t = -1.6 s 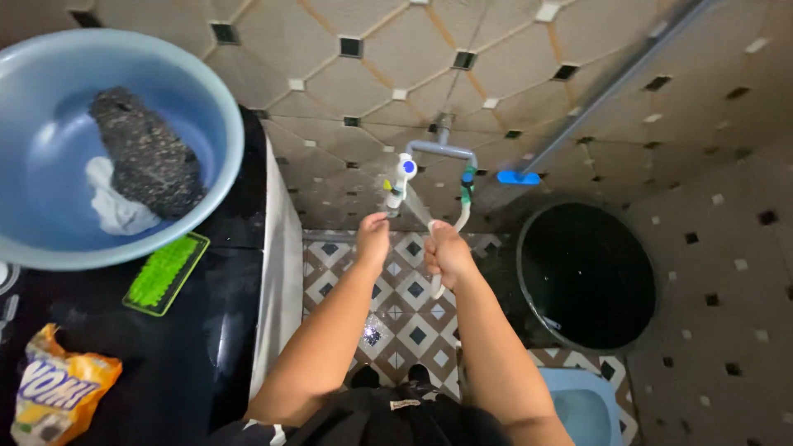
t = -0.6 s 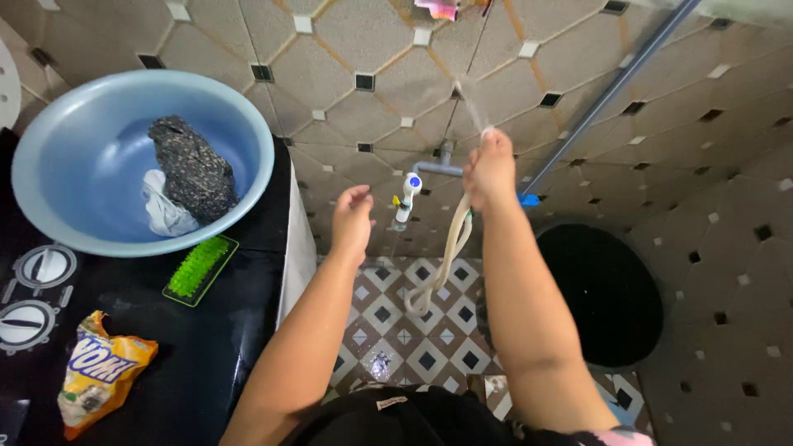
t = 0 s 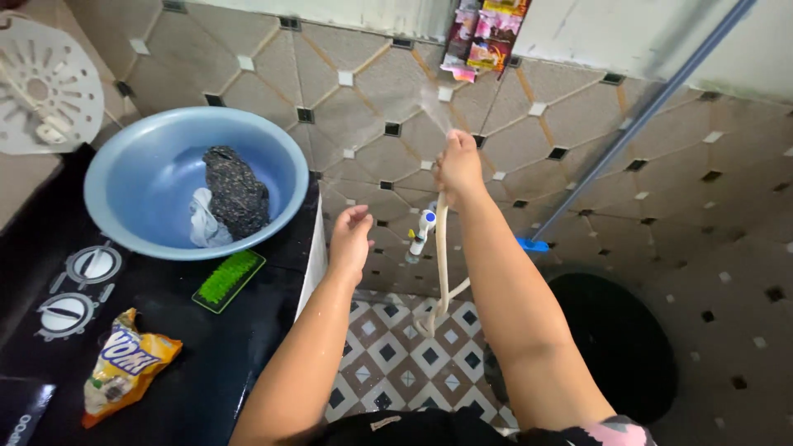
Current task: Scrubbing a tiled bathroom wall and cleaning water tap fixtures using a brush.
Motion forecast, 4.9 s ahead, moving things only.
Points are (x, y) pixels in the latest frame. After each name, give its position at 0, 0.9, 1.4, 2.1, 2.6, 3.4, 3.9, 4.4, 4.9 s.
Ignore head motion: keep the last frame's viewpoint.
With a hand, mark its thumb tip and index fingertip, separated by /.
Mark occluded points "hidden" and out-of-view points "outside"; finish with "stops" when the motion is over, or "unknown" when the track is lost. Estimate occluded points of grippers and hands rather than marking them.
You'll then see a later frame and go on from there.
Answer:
white water hose: (440, 304) (414, 299) (460, 266) (436, 295) (421, 304) (415, 307) (404, 308) (410, 313) (414, 327)
left hand: (370, 217)/(367, 209) (373, 231)/(371, 225) (367, 244)/(364, 238) (366, 265)/(362, 262) (362, 269)/(360, 267) (348, 276)/(350, 270) (403, 261)/(410, 280) (412, 292)/(410, 308) (404, 294)/(403, 307)
right hand: (453, 135)/(447, 133) (529, 132)/(520, 128) (511, 204)/(502, 207) (456, 261)/(451, 267) (444, 268)/(435, 267) (400, 258)/(400, 261) (411, 259)/(404, 266) (445, 259)/(436, 257) (427, 263)/(420, 266)

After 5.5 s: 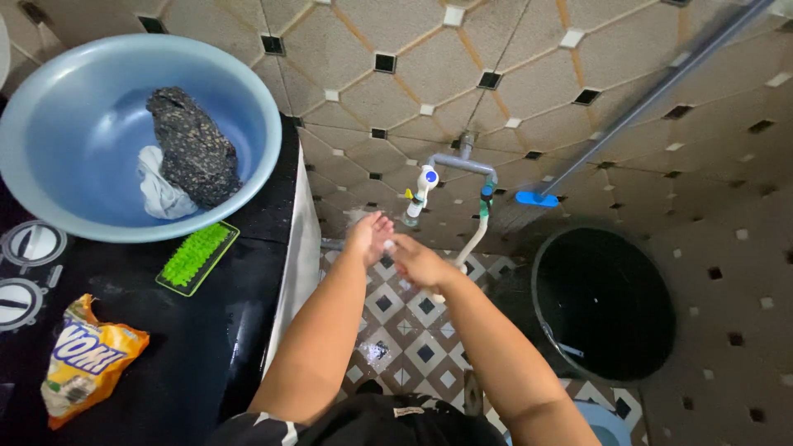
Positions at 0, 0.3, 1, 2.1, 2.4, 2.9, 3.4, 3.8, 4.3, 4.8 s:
white water hose: (441, 296) (453, 275) (457, 235) (464, 219) stops
green scrub brush: (197, 256) (197, 256) (197, 256) (197, 256) (197, 256) (197, 256) (88, 231) (270, 215) (445, 198) (429, 133)
green tap with blue-capped lever: (487, 193) (487, 193) (487, 193) (481, 159) (468, 165) stops
left hand: (373, 212)/(381, 211) (352, 213)/(366, 220) (360, 235)/(364, 231) (421, 210)/(425, 205) (424, 199)/(426, 193) (317, 227)/(324, 212) (203, 276)/(188, 252) (284, 248)/(279, 229) (429, 197)/(411, 169) (410, 157)/(410, 147)
right hand: (394, 248)/(383, 239) (377, 250)/(370, 240) (427, 251)/(428, 246) (483, 194)/(474, 174) (476, 184)/(464, 173) (340, 209)/(327, 202) (234, 232)/(206, 188) (312, 251)/(322, 217) (428, 227)/(439, 229) (430, 154)/(454, 163)

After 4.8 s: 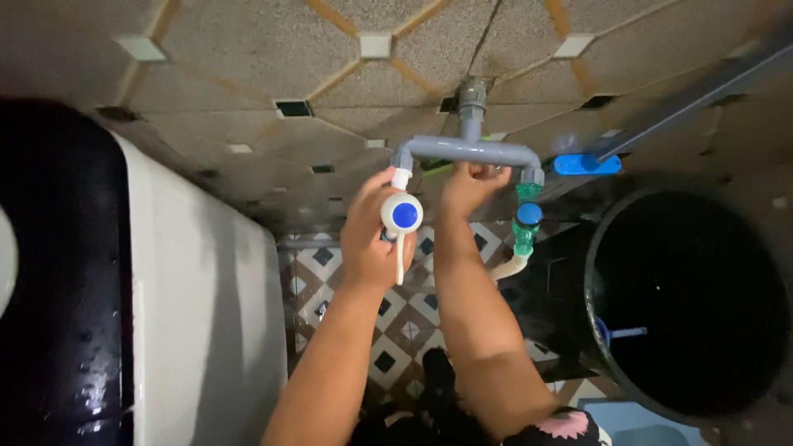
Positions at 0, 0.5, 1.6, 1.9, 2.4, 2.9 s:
green scrub brush: (440, 170) (409, 165) (449, 152) (464, 146) (457, 187) (406, 208)
left hand: (408, 209)/(407, 193) (408, 256)/(381, 180) (328, 211)/(339, 195) (336, 214)/(346, 199) (332, 215)/(343, 201) (360, 203)/(360, 191)
right hand: (464, 151)/(499, 162) (413, 163)/(418, 157) (440, 154)/(447, 168) (468, 162)/(456, 177) (446, 178)/(444, 184) (411, 201)/(427, 202)

